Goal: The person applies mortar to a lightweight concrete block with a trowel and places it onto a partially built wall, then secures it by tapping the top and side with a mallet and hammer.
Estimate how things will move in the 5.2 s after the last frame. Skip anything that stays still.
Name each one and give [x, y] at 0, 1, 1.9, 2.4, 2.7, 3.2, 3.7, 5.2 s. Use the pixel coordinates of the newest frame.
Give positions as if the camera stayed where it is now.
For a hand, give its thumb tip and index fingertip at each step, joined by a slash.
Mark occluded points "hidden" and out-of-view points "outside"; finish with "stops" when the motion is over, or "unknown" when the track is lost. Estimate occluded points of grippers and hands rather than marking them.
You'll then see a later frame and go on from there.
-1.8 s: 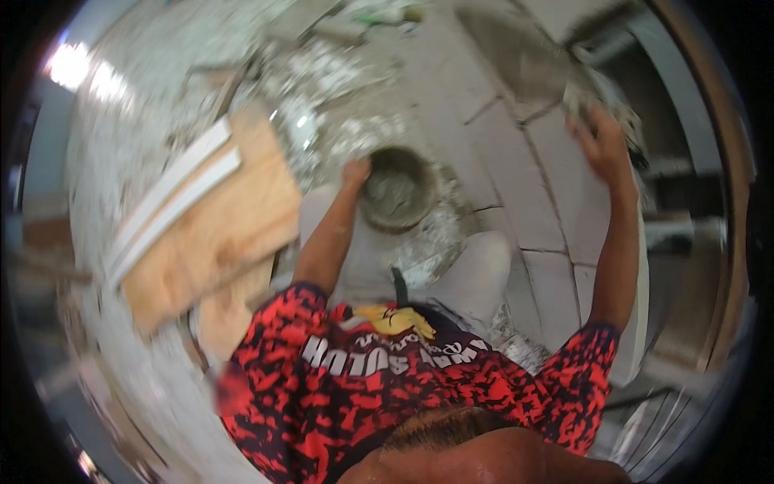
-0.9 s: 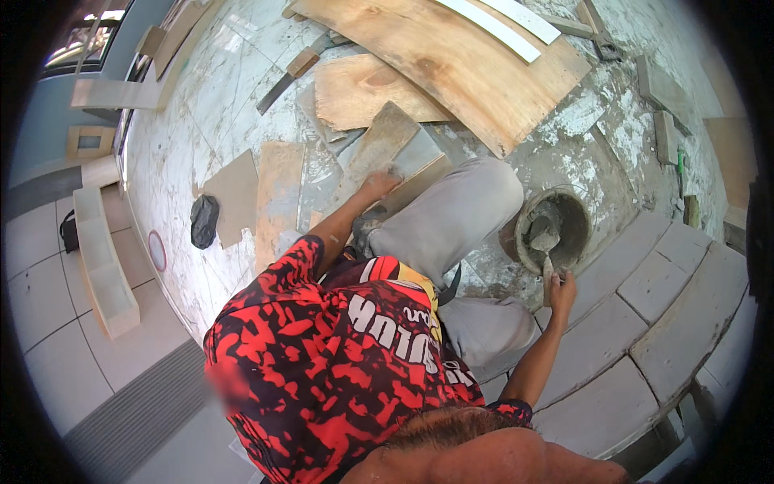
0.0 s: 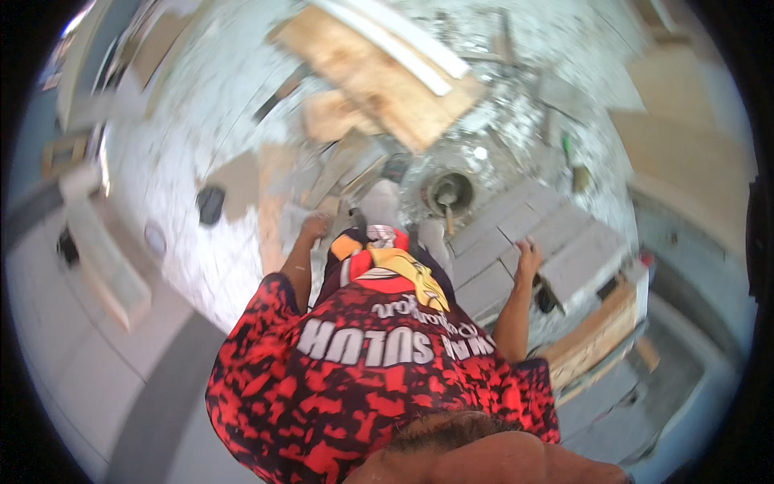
lightweight concrete block: [562, 96] [562, 96] [578, 102] [566, 100] [559, 101] [572, 91] [567, 81] [431, 246]
left hand: [325, 222]/[327, 215] [447, 106]/[442, 104] [564, 81]/[556, 78] [525, 87]/[529, 99] [523, 83]/[524, 92] [512, 72]/[519, 85] [455, 43]/[478, 53] [403, 197]/[400, 196]
right hand: [521, 246]/[527, 236] [549, 126]/[542, 130] [573, 114]/[565, 123] [568, 98]/[575, 115] [569, 97]/[575, 117] [584, 107]/[604, 121] [580, 128]/[617, 133] [444, 265]/[437, 263]

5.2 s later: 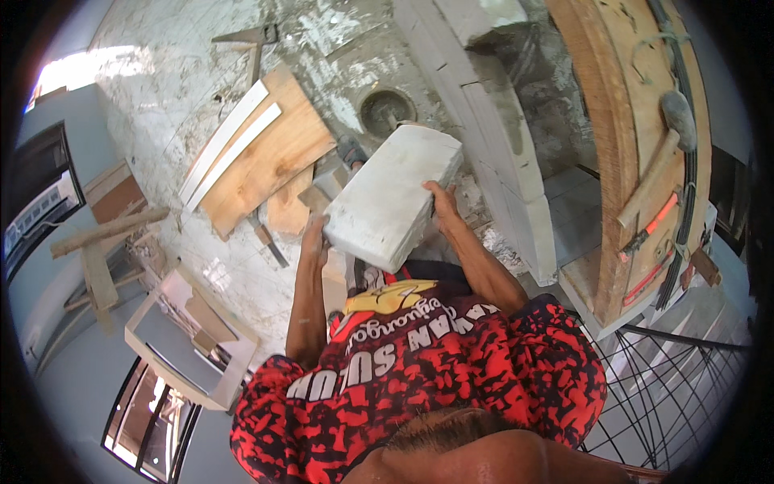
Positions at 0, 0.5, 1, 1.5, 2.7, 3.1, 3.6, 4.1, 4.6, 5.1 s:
lightweight concrete block: [393, 195] [423, 163] [482, 164] [536, 138] [539, 121] [540, 121] [545, 135] [425, 175] [410, 160] [399, 154]
left hand: [324, 216]/[331, 212] [365, 155]/[378, 153] [444, 148]/[458, 147] [502, 121]/[510, 127] [507, 103]/[512, 115] [509, 104]/[508, 117] [512, 113]/[511, 120] [413, 189]/[421, 191] [348, 161]/[349, 161] [356, 113]/[358, 115]
right hand: [426, 184]/[437, 179] [436, 192]/[468, 139] [493, 210]/[533, 153] [544, 168]/[576, 118] [545, 138]/[572, 95] [545, 139]/[573, 96] [548, 153]/[579, 107] [453, 213]/[459, 166] [412, 175]/[400, 151] [406, 150]/[404, 132]

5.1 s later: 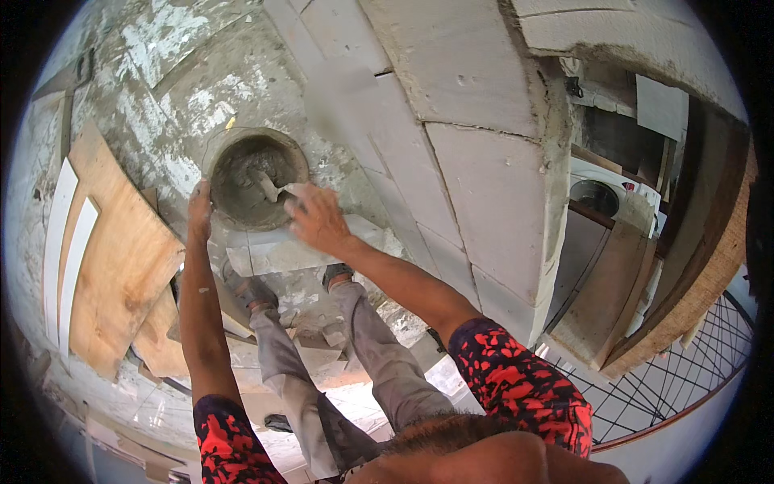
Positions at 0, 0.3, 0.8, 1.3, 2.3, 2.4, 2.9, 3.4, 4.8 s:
round mortar bucket: [256, 179] [283, 177] [310, 346] hidden [595, 423] [594, 425] [563, 473] [587, 476] [597, 420]
wooden-handled trowel: [273, 189] [288, 189] [340, 245] outside [608, 354] [597, 332] [603, 310] [629, 359] [583, 338]
left hand: [206, 182]/[211, 182] [225, 180]/[230, 174] [164, 235]/[182, 237] outside [372, 382]/[393, 356] [366, 397]/[391, 375] [295, 468]/[305, 433] [329, 460]/[341, 432] [396, 368]/[417, 350]
right hand: [298, 233]/[290, 205] [324, 204]/[322, 189] [354, 256]/[352, 222] [451, 385]/[456, 352] [544, 342]/[527, 322] [534, 330]/[526, 305] [526, 298]/[528, 274] [545, 334]/[544, 299] [529, 329]/[520, 302]

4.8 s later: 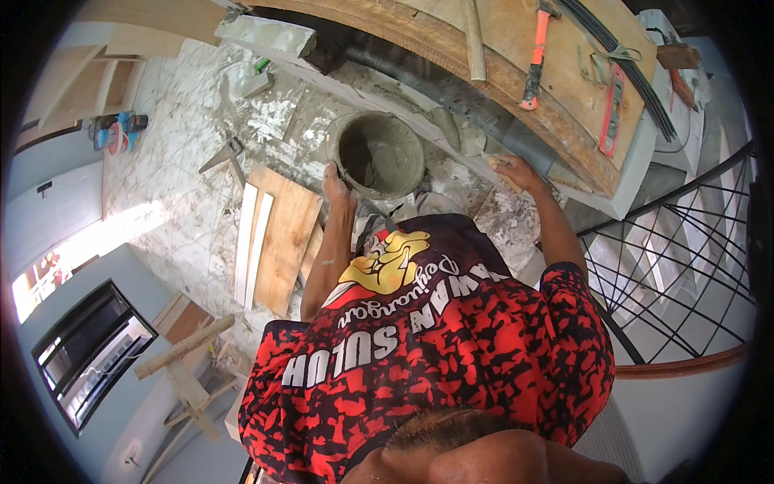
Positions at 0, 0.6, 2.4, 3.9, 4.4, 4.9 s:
round mortar bucket: [379, 155] [357, 181] [363, 159] [336, 192] [309, 206] [302, 204]
wooden-handled trowel: [473, 140] [406, 93] [396, 162] [357, 99] [402, 108] [452, 131]
left hand: [331, 163]/[338, 158] [313, 200]/[319, 191] [314, 171]/[323, 166] [292, 217]/[299, 207] [269, 223]/[275, 216] [261, 218]/[268, 211]
right hand: [492, 166]/[497, 155] [429, 118]/[434, 104] [436, 171]/[433, 172] [359, 115]/[366, 116] [395, 127]/[404, 127] [444, 153]/[453, 154]

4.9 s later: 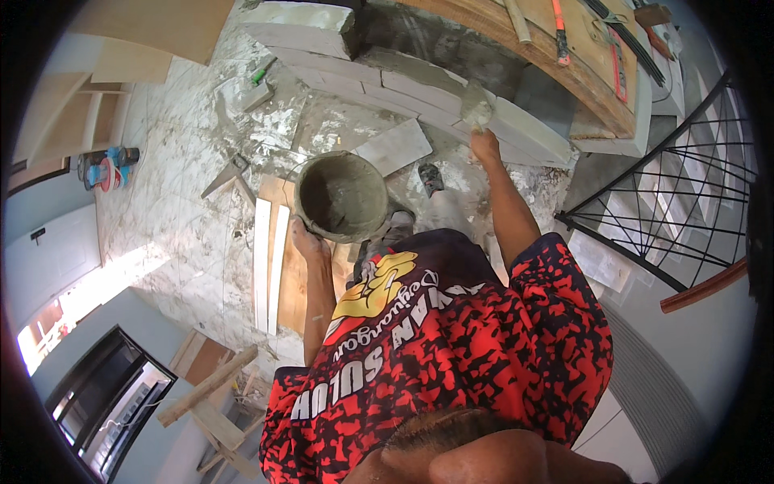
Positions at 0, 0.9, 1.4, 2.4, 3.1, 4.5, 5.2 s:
round mortar bucket: [341, 196] [362, 202] [363, 212] [369, 179] [385, 162] [404, 159] [394, 168]
wooden-handled trowel: [478, 109] [404, 78] [477, 84] [505, 117] [402, 159] [485, 107] [448, 114]
left hand: [296, 217]/[303, 209] [318, 234]/[326, 220] [322, 243]/[328, 232] [324, 203]/[331, 196] [338, 168]/[347, 163] [356, 174]/[364, 169] [344, 179]/[354, 172]
right hand: [474, 131]/[481, 132] [412, 107]/[420, 105] [478, 107]/[486, 104] [510, 142]/[516, 128] [432, 177]/[428, 169] [504, 136]/[507, 120] [458, 136]/[453, 138]

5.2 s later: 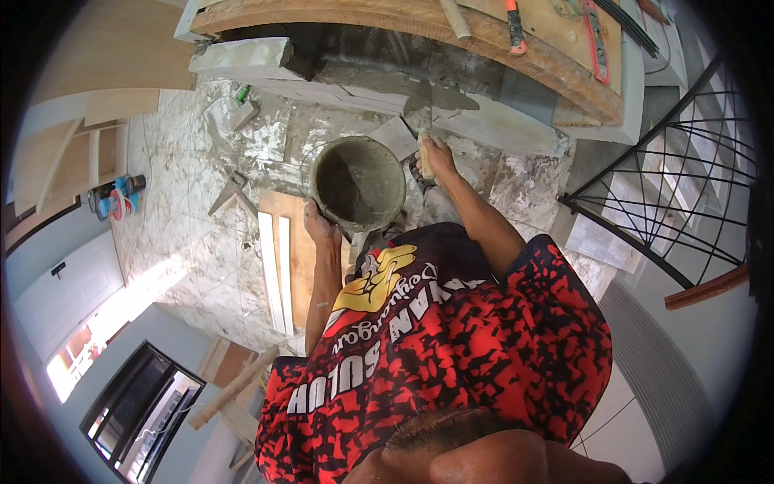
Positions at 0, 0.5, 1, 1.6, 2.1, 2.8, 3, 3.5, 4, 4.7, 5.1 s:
round mortar bucket: [358, 183] [350, 192] [351, 196] [363, 196] [399, 173] [363, 185] [343, 189] [283, 166] [278, 169] stops
wooden-handled trowel: [420, 113] [468, 114] [498, 114] [473, 123] [487, 149] [472, 146] [375, 188] [296, 160] stops
lightweight concrete block: [394, 137] [394, 137] [394, 137] [394, 137] [394, 137] [394, 137] [394, 137] [371, 157] [388, 153] [361, 165] [353, 159]
left hand: [309, 201]/[318, 193] [309, 201]/[316, 199] [307, 209]/[317, 200] [311, 222]/[321, 215] [345, 201]/[356, 194] [340, 209]/[346, 205] [327, 214]/[334, 207] [276, 191]/[276, 182] [293, 203]/[296, 193] [305, 192]/[315, 198] [297, 184]/[291, 174]
right hand: [423, 138]/[422, 140] [471, 138]/[475, 144] [493, 147]/[505, 147] [462, 157]/[477, 154] [490, 190]/[497, 178] [482, 175]/[484, 162] [395, 195]/[397, 189] [398, 148]/[407, 139] [411, 143]/[437, 125] [393, 113]/[413, 112] [389, 124]/[399, 93]

